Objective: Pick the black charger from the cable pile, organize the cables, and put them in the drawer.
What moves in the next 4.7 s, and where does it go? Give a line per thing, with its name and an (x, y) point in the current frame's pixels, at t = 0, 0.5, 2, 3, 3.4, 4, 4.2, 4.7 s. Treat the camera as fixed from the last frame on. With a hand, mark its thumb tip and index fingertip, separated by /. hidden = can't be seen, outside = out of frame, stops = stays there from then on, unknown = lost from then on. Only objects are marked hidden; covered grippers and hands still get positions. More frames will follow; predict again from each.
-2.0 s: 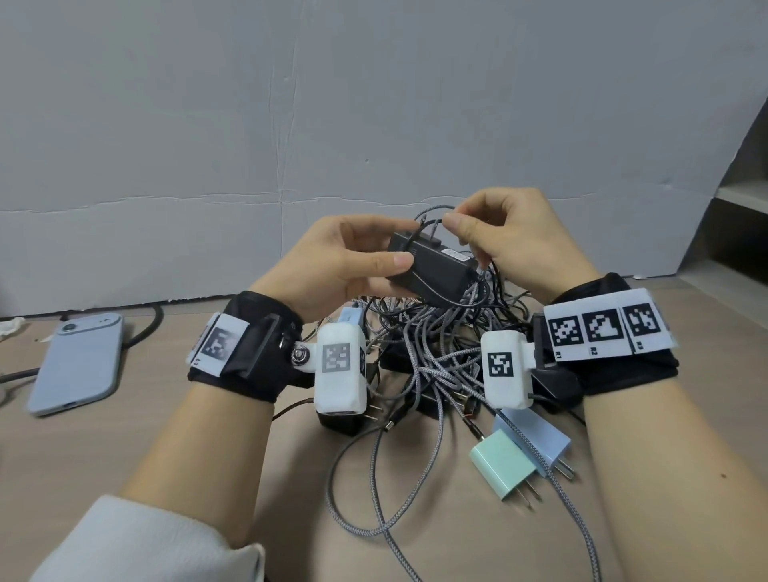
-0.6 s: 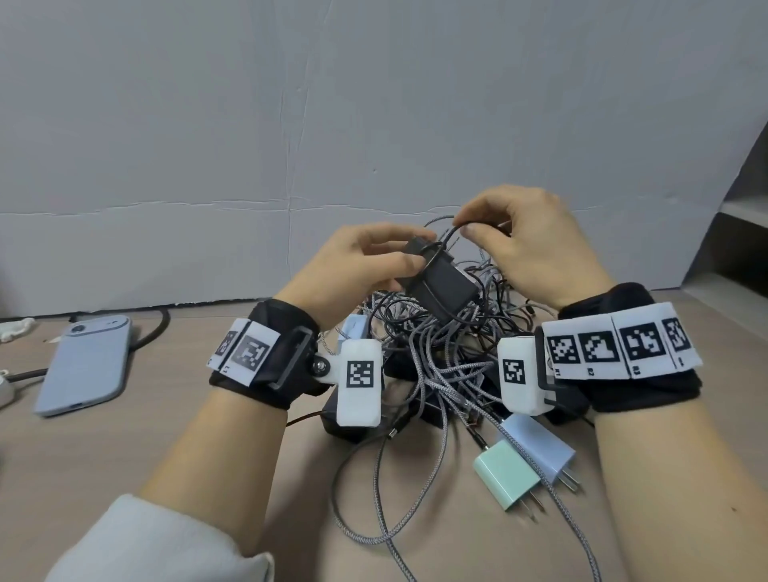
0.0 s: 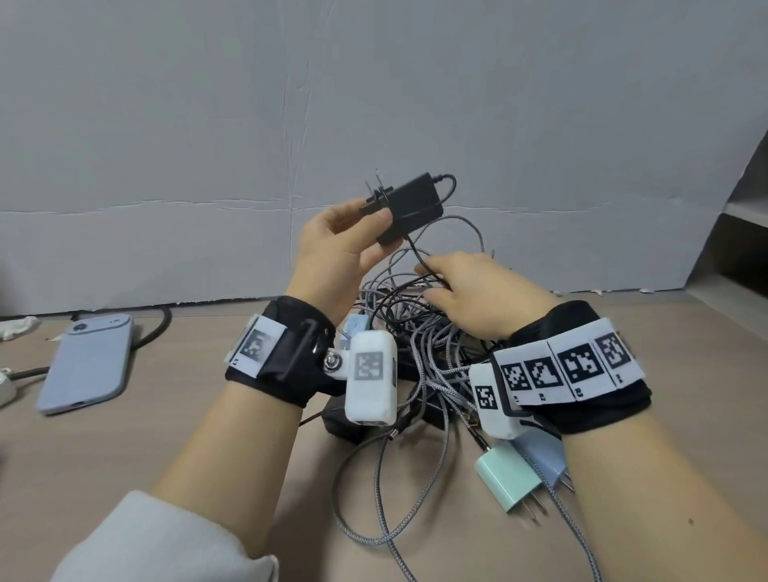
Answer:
black charger with wrapped cord: (409, 206) (411, 191) (418, 174) (401, 261) (419, 291) (411, 202) (414, 204) (397, 256)
left hand: (386, 221)/(380, 217) (388, 210)/(380, 204) (392, 193)/(404, 196) (381, 259)/(392, 224) (395, 275)/(419, 252) (376, 216)/(389, 212) (384, 213)/(377, 211) (384, 244)/(384, 225)
right hand: (425, 289)/(418, 280) (418, 281)/(394, 266) (424, 229)/(435, 227) (447, 224)/(428, 218) (446, 214)/(438, 211) (411, 267)/(397, 258) (406, 282)/(393, 266) (409, 253)/(411, 256)

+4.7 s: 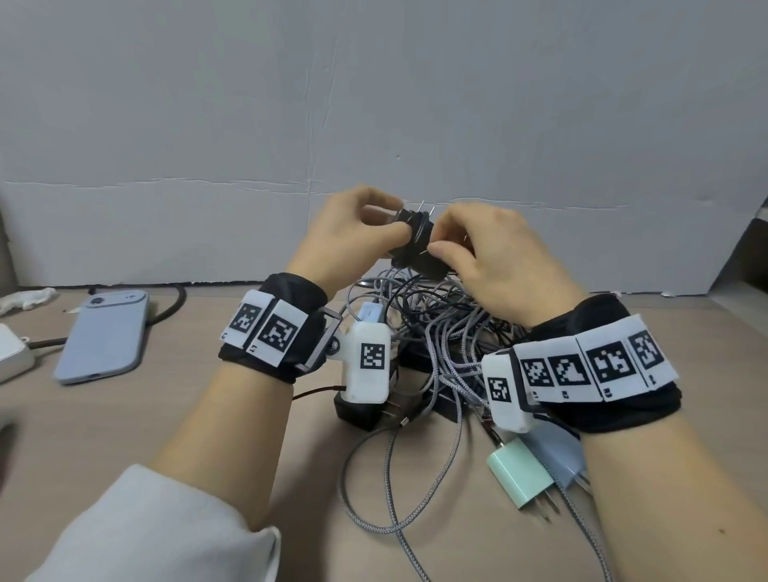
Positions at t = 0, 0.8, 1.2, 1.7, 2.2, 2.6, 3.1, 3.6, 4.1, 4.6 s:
black charger with wrapped cord: (419, 244) (440, 236) (429, 245) (422, 253) (422, 267) (433, 269) (429, 275) (429, 270) (431, 279) (453, 289)
left hand: (407, 230)/(407, 211) (436, 244)/(434, 227) (420, 234)/(418, 233) (418, 238)/(414, 240) (417, 255)/(421, 249) (431, 262)/(430, 257) (420, 249)/(427, 258) (430, 235)/(431, 240) (435, 244)/(435, 248) (431, 270)/(438, 267)
right hand: (432, 241)/(433, 244) (457, 231)/(464, 216) (449, 235)/(450, 229) (447, 220)/(449, 249) (467, 204)/(461, 220) (452, 209)/(457, 209) (446, 228)/(466, 234) (442, 223)/(464, 234) (438, 228)/(453, 245) (457, 225)/(469, 237)

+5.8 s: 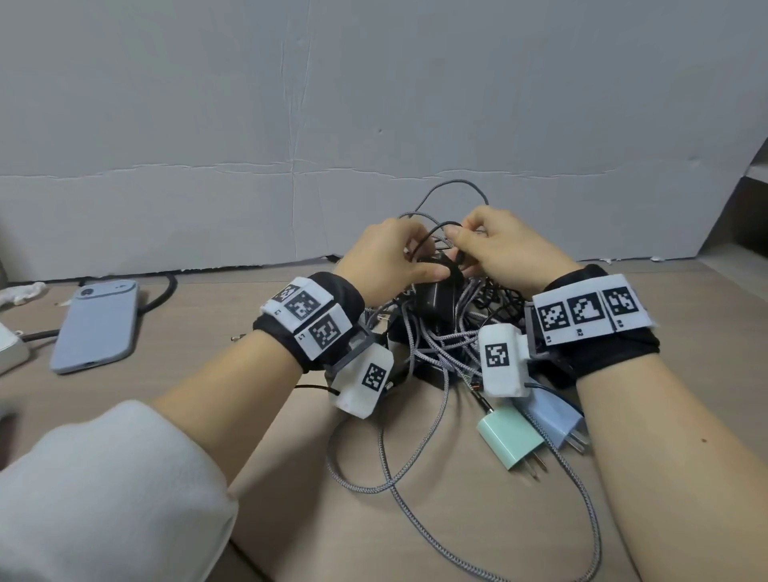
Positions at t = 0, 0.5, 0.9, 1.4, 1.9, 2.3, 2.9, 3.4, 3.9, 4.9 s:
black charger with wrapped cord: (438, 288) (439, 286) (427, 250) (434, 210) (413, 209) (423, 202) (423, 208) (407, 232) (426, 244) (430, 240)
left hand: (447, 268)/(429, 255) (442, 275)/(426, 266) (431, 238)/(427, 222) (418, 193)/(406, 173) (406, 192)/(401, 173) (411, 182)/(399, 172) (408, 201)/(412, 196) (398, 224)/(404, 219) (421, 233)/(422, 232) (423, 212)/(422, 221)
right hand: (441, 224)/(454, 239) (444, 215)/(458, 230) (447, 167)/(461, 179) (492, 154)/(486, 177) (442, 169)/(450, 186) (426, 204)/(441, 199) (430, 197)/(441, 210) (435, 214)/(445, 230) (447, 190)/(458, 187) (442, 197)/(437, 208)

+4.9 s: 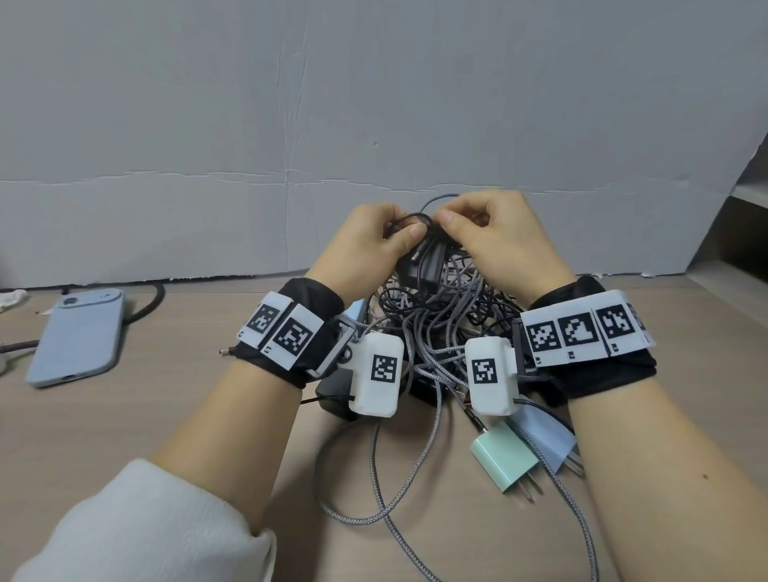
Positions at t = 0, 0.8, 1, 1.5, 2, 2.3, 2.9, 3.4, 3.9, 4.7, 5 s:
black charger with wrapped cord: (426, 254) (409, 228) (402, 225) (400, 222) (422, 248) (443, 259) (718, 275) outside outside outside outside
left hand: (419, 227)/(418, 236) (409, 215)/(399, 215) (404, 212)/(388, 197) (391, 208)/(381, 205) (407, 224)/(414, 219) (420, 253)/(433, 232) (632, 268)/(688, 224) outside outside outside outside
right hand: (438, 213)/(433, 224) (426, 221)/(438, 235) (457, 203)/(454, 225) (431, 215)/(439, 217) (452, 197)/(463, 200) (456, 182)/(467, 204) (722, 213)/(689, 224) outside outside outside outside

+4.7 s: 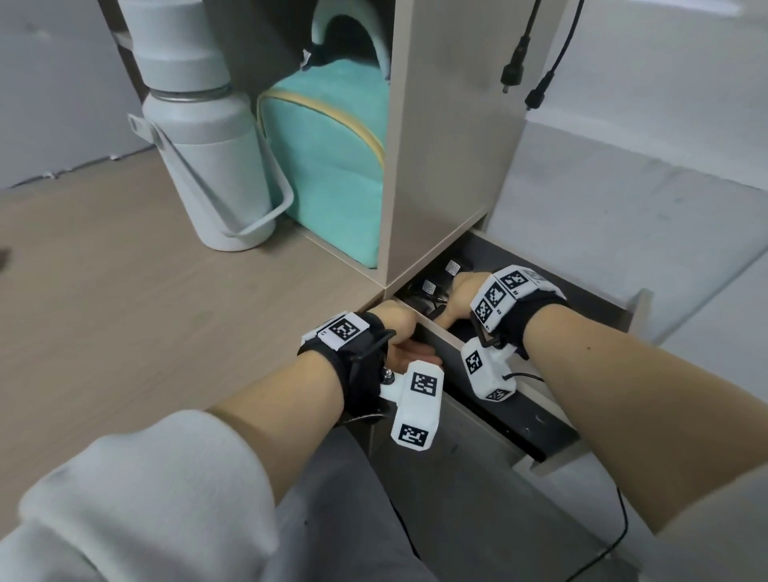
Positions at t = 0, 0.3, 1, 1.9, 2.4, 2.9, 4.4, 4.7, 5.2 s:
black charger with wrapped cord: (463, 304) (459, 320) hidden hidden hidden hidden hidden hidden hidden
left hand: (416, 323)/(428, 347) (417, 321)/(426, 351) (373, 258)/(388, 278) outside outside outside outside outside outside
right hand: (434, 327)/(459, 313) (425, 324)/(456, 321) (408, 271)/(419, 286) outside outside outside outside outside outside

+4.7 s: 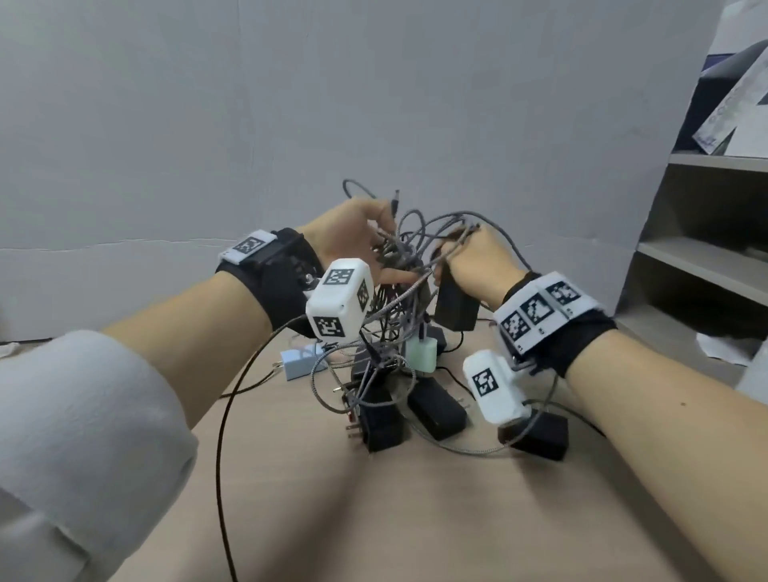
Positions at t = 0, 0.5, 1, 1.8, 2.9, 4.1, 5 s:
black charger with loose cord: (457, 300) (492, 267) (478, 245) (485, 255) (431, 308) (447, 282) (442, 282)
tangle of cables and chargers: (396, 314) (382, 317) (378, 319) (373, 337) (373, 336) (374, 331) (387, 355)
left hand: (402, 237)/(403, 240) (388, 245)/(370, 250) (366, 226)/(382, 220) (356, 312)/(349, 309) (420, 166)/(412, 204) (380, 280)/(372, 287) (391, 301)/(381, 307)
right hand: (445, 249)/(435, 264) (435, 216)/(446, 235) (484, 174)/(485, 187) (489, 197)/(492, 200) (378, 250)/(394, 261) (460, 233)/(459, 240) (449, 225)/(442, 237)

